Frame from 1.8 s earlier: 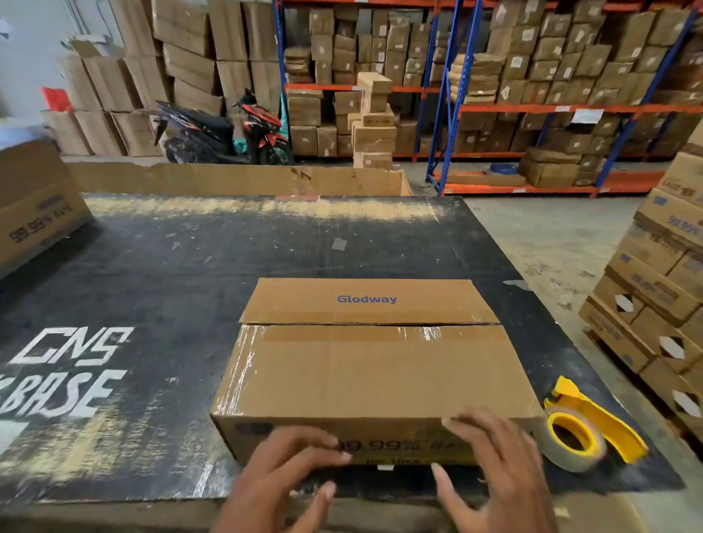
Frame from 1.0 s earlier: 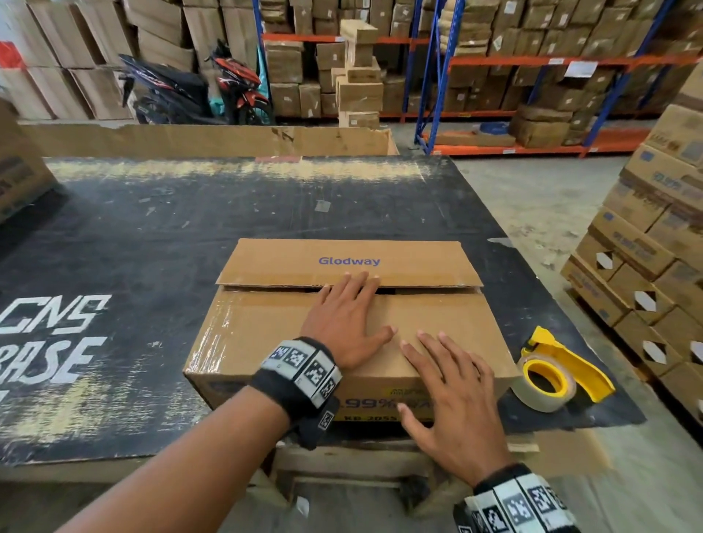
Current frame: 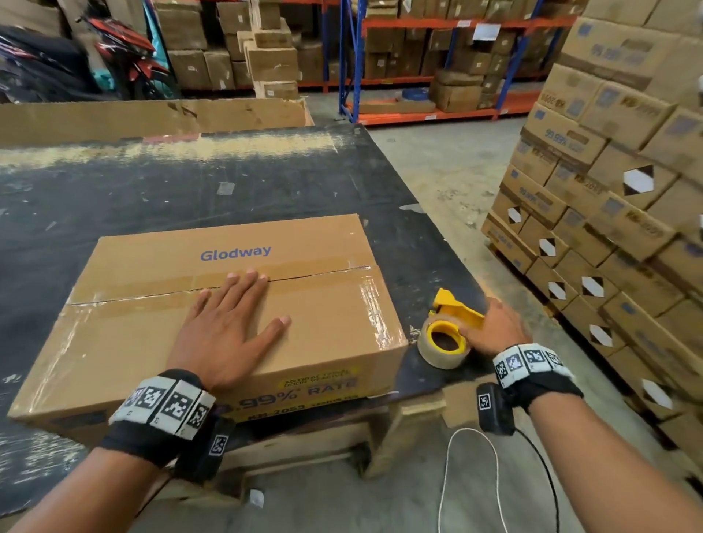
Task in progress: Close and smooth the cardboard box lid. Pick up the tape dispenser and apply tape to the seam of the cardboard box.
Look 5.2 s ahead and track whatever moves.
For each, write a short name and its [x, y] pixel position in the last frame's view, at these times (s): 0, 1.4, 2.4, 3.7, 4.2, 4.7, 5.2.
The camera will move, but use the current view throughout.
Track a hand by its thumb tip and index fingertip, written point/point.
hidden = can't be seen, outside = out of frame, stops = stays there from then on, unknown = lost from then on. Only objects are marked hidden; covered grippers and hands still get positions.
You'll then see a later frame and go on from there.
Glodway cardboard box: [220, 321] [240, 321] [176, 320] [134, 318] [134, 318] [160, 318] [235, 310]
yellow tape dispenser: [453, 327] [326, 241] outside outside outside outside [300, 240]
left hand: [283, 315]/[266, 272] [283, 315]/[264, 270] [90, 336]/[89, 296] [21, 292]/[26, 280] [72, 317]/[72, 312] [85, 323]/[80, 274] [88, 323]/[87, 275]
right hand: [455, 326]/[482, 306] [307, 251]/[297, 220] [64, 263]/[54, 227] [93, 277]/[77, 248] [78, 282]/[68, 257] [79, 282]/[69, 257] [343, 257]/[325, 227]

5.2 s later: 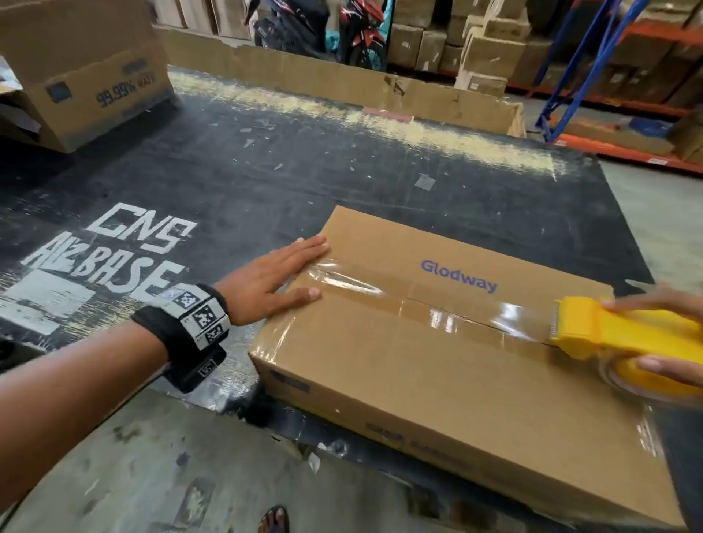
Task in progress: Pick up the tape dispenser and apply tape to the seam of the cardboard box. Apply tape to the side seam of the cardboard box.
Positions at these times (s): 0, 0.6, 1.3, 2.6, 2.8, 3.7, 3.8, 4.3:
Glodway cardboard box: [456, 352] [467, 361] [447, 352] [427, 349] stops
yellow tape dispenser: [628, 343] [658, 365] outside outside outside outside outside [698, 345]
left hand: [317, 292]/[328, 244] [504, 373]/[482, 297] [550, 404]/[502, 313] outside outside [617, 244]/[633, 250] [610, 252]/[624, 256] [588, 272]/[610, 280]
right hand: [661, 382]/[625, 317] [652, 379]/[609, 323] outside outside outside outside outside [672, 326]/outside

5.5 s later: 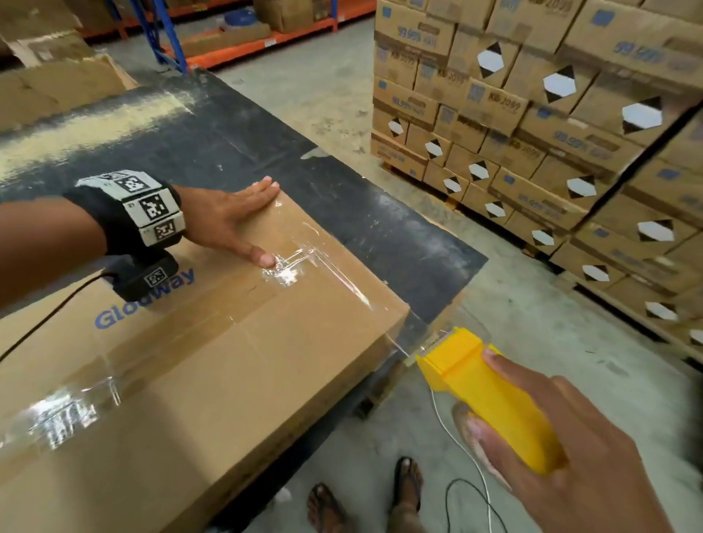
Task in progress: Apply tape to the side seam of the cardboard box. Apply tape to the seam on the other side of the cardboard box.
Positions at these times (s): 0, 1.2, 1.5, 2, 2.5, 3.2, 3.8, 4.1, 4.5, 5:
Glodway cardboard box: [187, 357] [195, 390] [195, 390] [195, 390] [195, 390] [195, 390] [202, 367] [220, 356] [243, 339] [214, 368]
yellow tape dispenser: [491, 401] [579, 441] [572, 493] outside outside outside outside outside outside outside
left hand: [275, 262]/[279, 184] [494, 330]/[481, 300] [451, 396]/[476, 362] outside outside outside outside outside outside outside
right hand: [474, 429]/[478, 358] [602, 515]/[618, 407] outside/[610, 441] outside unknown

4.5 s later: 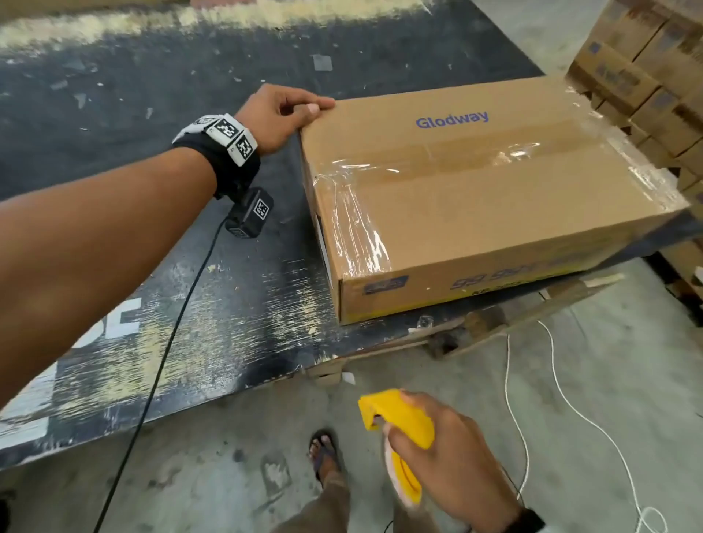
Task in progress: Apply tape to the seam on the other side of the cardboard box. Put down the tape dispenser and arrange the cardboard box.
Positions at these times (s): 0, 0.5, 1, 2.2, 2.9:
Glodway cardboard box: [478, 192] [480, 190] [449, 195] [449, 195] [446, 203]
yellow tape dispenser: [400, 437] [437, 365] [612, 327] [690, 201] [690, 201]
left hand: [318, 104]/[331, 103] [379, 287]/[394, 236] [595, 267]/[609, 218] [573, 215]/[555, 178] [398, 264]/[363, 229]
right hand: [385, 424]/[392, 388] [433, 361]/[437, 332] [614, 343]/[634, 310] [692, 170]/[695, 143] [612, 200]/[607, 161]

